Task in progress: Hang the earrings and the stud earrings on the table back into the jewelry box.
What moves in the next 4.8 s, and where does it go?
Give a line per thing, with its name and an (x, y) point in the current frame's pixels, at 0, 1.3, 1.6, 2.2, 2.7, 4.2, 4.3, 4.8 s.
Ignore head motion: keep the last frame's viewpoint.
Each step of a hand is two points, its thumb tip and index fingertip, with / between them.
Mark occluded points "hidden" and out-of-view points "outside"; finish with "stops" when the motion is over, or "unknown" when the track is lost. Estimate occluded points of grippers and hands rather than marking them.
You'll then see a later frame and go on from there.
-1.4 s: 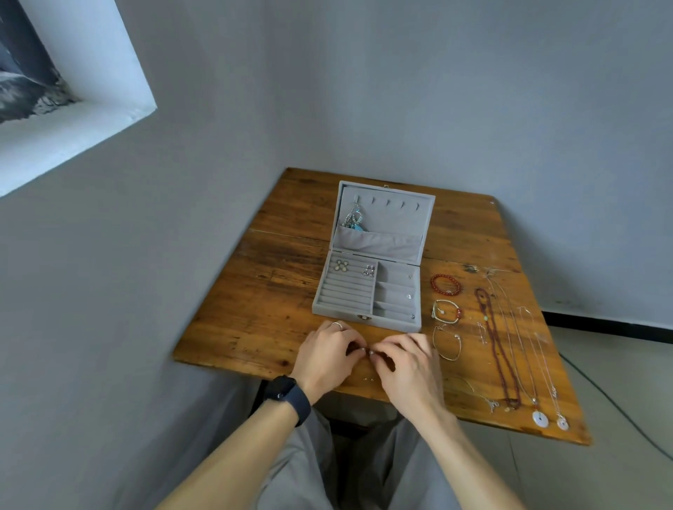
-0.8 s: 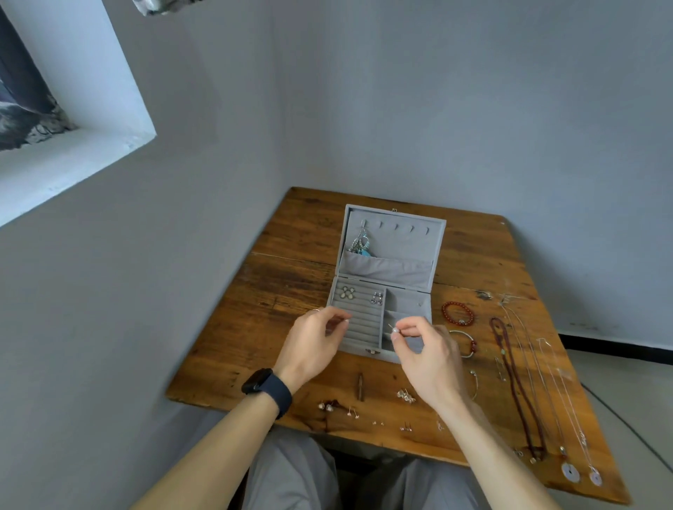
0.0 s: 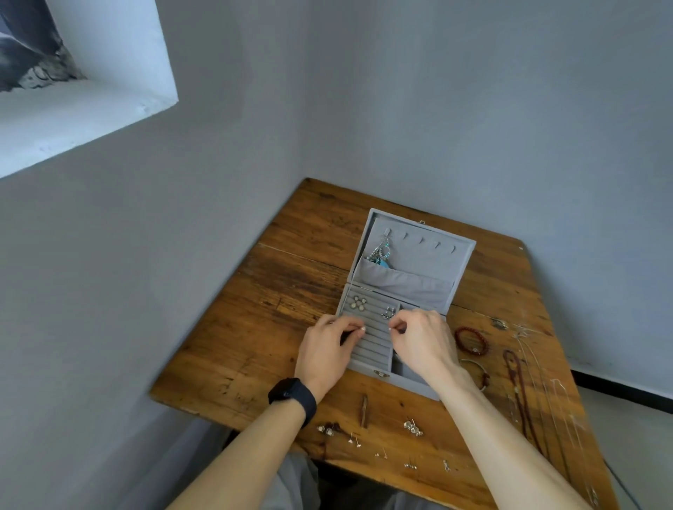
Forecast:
large pearl stud earring: (364, 328) (385, 326) stops
ornate silver cluster earring: (416, 430) (416, 430) (416, 430) (416, 430) (418, 433) (373, 326) stops
left hand: (361, 330)/(361, 320) (385, 320)/(384, 318) (384, 326)/(385, 320) (374, 355)/(382, 345) (417, 425)/(419, 403) (311, 339)/(311, 331) (306, 340)/(307, 332) (301, 341)/(303, 334)
right hand: (392, 325)/(389, 320) (409, 393)/(413, 375) (413, 398)/(415, 376) (447, 406)/(445, 383) (422, 444)/(428, 422) (376, 323)/(370, 321) (376, 321)/(370, 320) (370, 322)/(366, 323)

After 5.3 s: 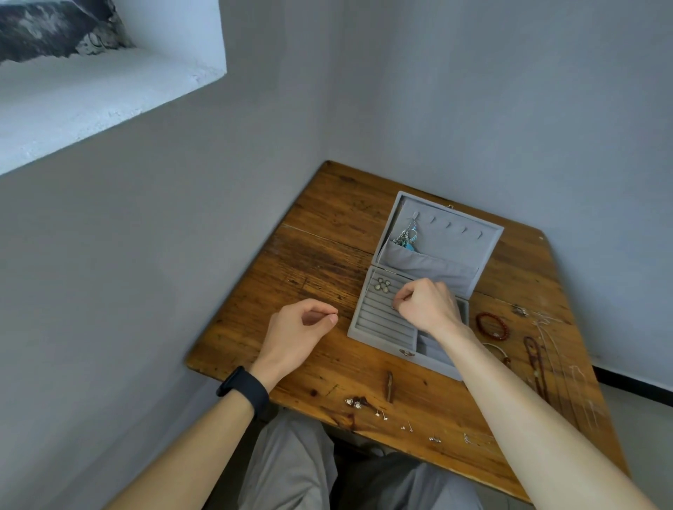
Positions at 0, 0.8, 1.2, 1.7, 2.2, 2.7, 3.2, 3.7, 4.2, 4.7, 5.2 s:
small pearl stud earring: (356, 405) (356, 405) (356, 405) (356, 405) (356, 405) (356, 405) (356, 405) (358, 403) (387, 344) (381, 298) (374, 299)
left hand: (337, 316)/(338, 311) (389, 298)/(386, 300) (391, 299)/(387, 300) (395, 296)/(392, 295) (403, 302)/(401, 294) (402, 303)/(400, 291) (355, 359)/(365, 345) (353, 401)/(353, 389) (315, 337)/(318, 330) stops
right hand: (398, 298)/(394, 299) (431, 355)/(437, 344) (434, 355)/(436, 346) (438, 355)/(435, 347) (439, 356)/(435, 345) (440, 356)/(435, 342) (406, 390)/(408, 371) (357, 411)/(363, 397) (391, 346)/(388, 335) (379, 295)/(378, 292) (374, 293)/(375, 292)

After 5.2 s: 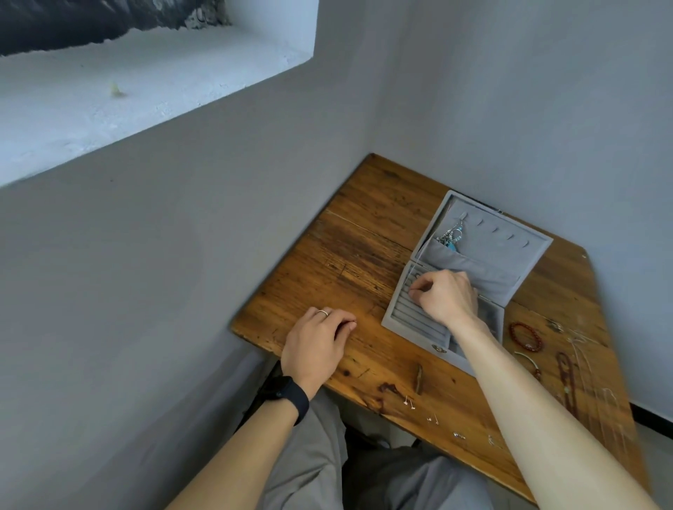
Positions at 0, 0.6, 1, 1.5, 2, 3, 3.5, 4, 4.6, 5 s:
small silver stud earring: (406, 402) (406, 402) (406, 402) (406, 402) (406, 402) (406, 402) (406, 402) (408, 403) (393, 376) (396, 313)
small silver stud earring: (412, 407) (412, 407) (412, 407) (412, 407) (412, 407) (412, 407) (412, 407) (414, 407) (423, 395) (450, 365)
left hand: (351, 323)/(352, 318) (378, 303)/(381, 299) (410, 285)/(409, 287) (411, 283)/(410, 285) (410, 296)/(416, 284) (400, 309)/(410, 294) (385, 370)/(392, 344) (409, 401)/(408, 391) (394, 372)/(395, 369) (399, 307)/(395, 307)
right hand: (412, 287)/(412, 287) (463, 353)/(469, 343) (455, 368)/(462, 351) (454, 373)/(464, 355) (453, 375)/(465, 355) (463, 381)/(466, 354) (445, 418)/(448, 400) (416, 421)/(422, 407) (426, 401)/(425, 395) (453, 371)/(451, 364)

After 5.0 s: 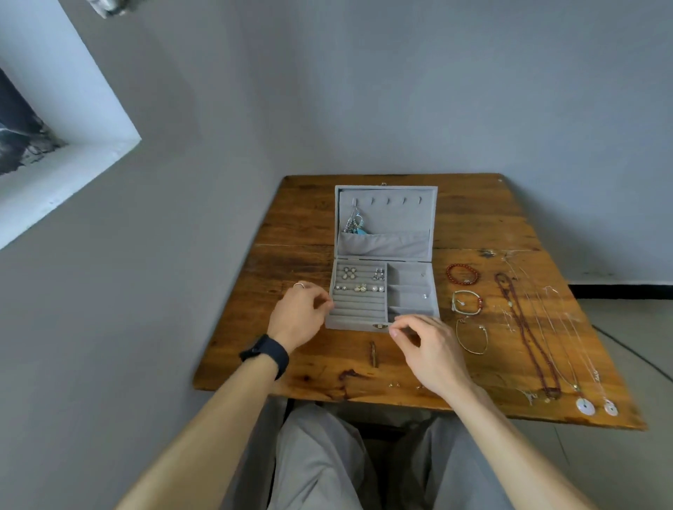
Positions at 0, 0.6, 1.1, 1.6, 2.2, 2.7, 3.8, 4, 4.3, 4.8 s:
small silver stud earring: (390, 329) (392, 331) (382, 312) (341, 305) (336, 305) (340, 307) stops
left hand: (331, 300)/(330, 301) (335, 299)/(333, 292) (331, 309)/(332, 288) (338, 320)/(323, 287) (338, 321)/(322, 288) (337, 322)/(322, 288) (387, 387)/(384, 374) (392, 384)/(390, 376) (382, 379)/(381, 374) (334, 363)/(336, 358)
right hand: (395, 333)/(392, 328) (394, 333)/(391, 331) (387, 314)/(382, 311) (341, 301)/(342, 298) (341, 301)/(340, 296) (352, 312)/(344, 306) (422, 404)/(423, 390) (423, 404)/(424, 391) (413, 395)/(414, 383) (401, 378)/(399, 374)

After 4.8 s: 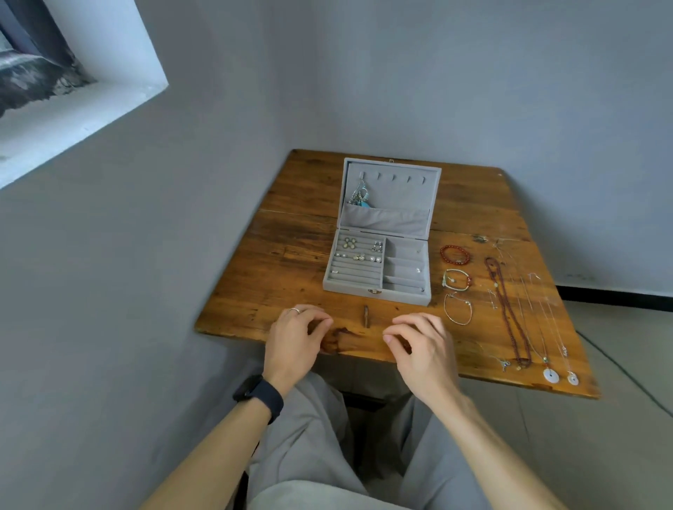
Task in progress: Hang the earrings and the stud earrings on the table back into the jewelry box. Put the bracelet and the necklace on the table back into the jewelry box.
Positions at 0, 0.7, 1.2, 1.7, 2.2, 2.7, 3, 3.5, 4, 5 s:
tiny stud earring: (385, 334) (375, 274) (377, 271) hidden hidden hidden hidden hidden hidden hidden
red beaded bracelet: (455, 254) (455, 254) (455, 254) (455, 254) (455, 254) (455, 254) (455, 254) (455, 254) (453, 254) (494, 267)
pale bracelet with red beads: (456, 280) (456, 280) (456, 280) (456, 280) (456, 280) (456, 280) (456, 280) (456, 280) (456, 280) (440, 256)
left hand: (329, 319)/(330, 315) (371, 265)/(370, 267) (369, 266)/(370, 262) (363, 274)/(370, 268) (373, 291)/(374, 273) (366, 293)/(370, 277) (360, 300)/(364, 282) (372, 291)/(372, 272) (430, 262)/(439, 253) (440, 245)/(438, 247)
right hand: (388, 338)/(387, 334) (379, 272)/(377, 270) (381, 268)/(378, 263) (400, 287)/(399, 282) (402, 305)/(405, 286) (407, 294)/(399, 286) (399, 299)/(392, 291) (424, 286)/(420, 274) (459, 259)/(453, 253) (511, 272)/(513, 263)

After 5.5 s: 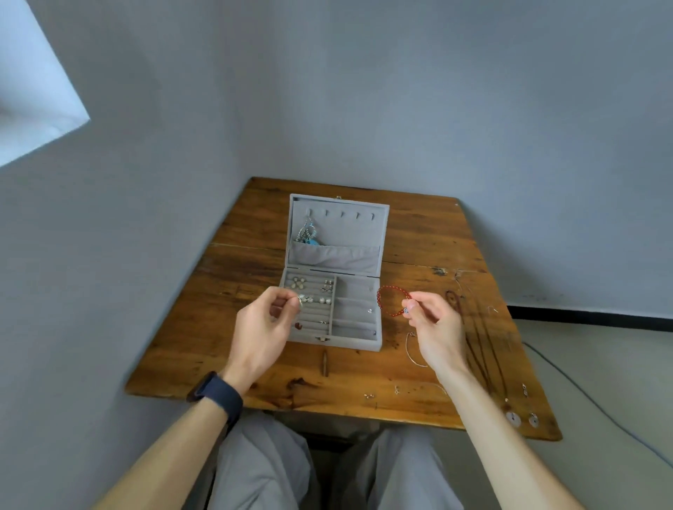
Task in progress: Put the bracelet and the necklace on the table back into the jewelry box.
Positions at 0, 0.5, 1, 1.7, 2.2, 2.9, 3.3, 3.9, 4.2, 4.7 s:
red beaded bracelet: (393, 301) (356, 282) (359, 292) (351, 295) stops
pale bracelet with red beads: (299, 312) (268, 311) (277, 307) (359, 281) (352, 293) (351, 293) (347, 299) stops
thin silver bracelet: (416, 350) (416, 350) (416, 350) (416, 350) (416, 350) (416, 350) (416, 350) (416, 350) (418, 353) (383, 308)
left hand: (296, 300)/(299, 298) (256, 299)/(261, 296) (270, 293)/(274, 290) (368, 264)/(370, 265) (345, 278)/(349, 281) (341, 290)/(344, 288) (330, 303)/(336, 294) (344, 344)/(344, 316) (343, 351)/(335, 327) (343, 352)/(329, 327)
right hand: (408, 301)/(407, 294) (361, 278)/(356, 276) (365, 291)/(368, 286) (376, 312)/(374, 314) (377, 315)/(375, 314) (377, 316)/(376, 313) (371, 315)/(374, 314) (426, 345)/(425, 338) (429, 344)/(427, 346) (392, 292)/(387, 292)

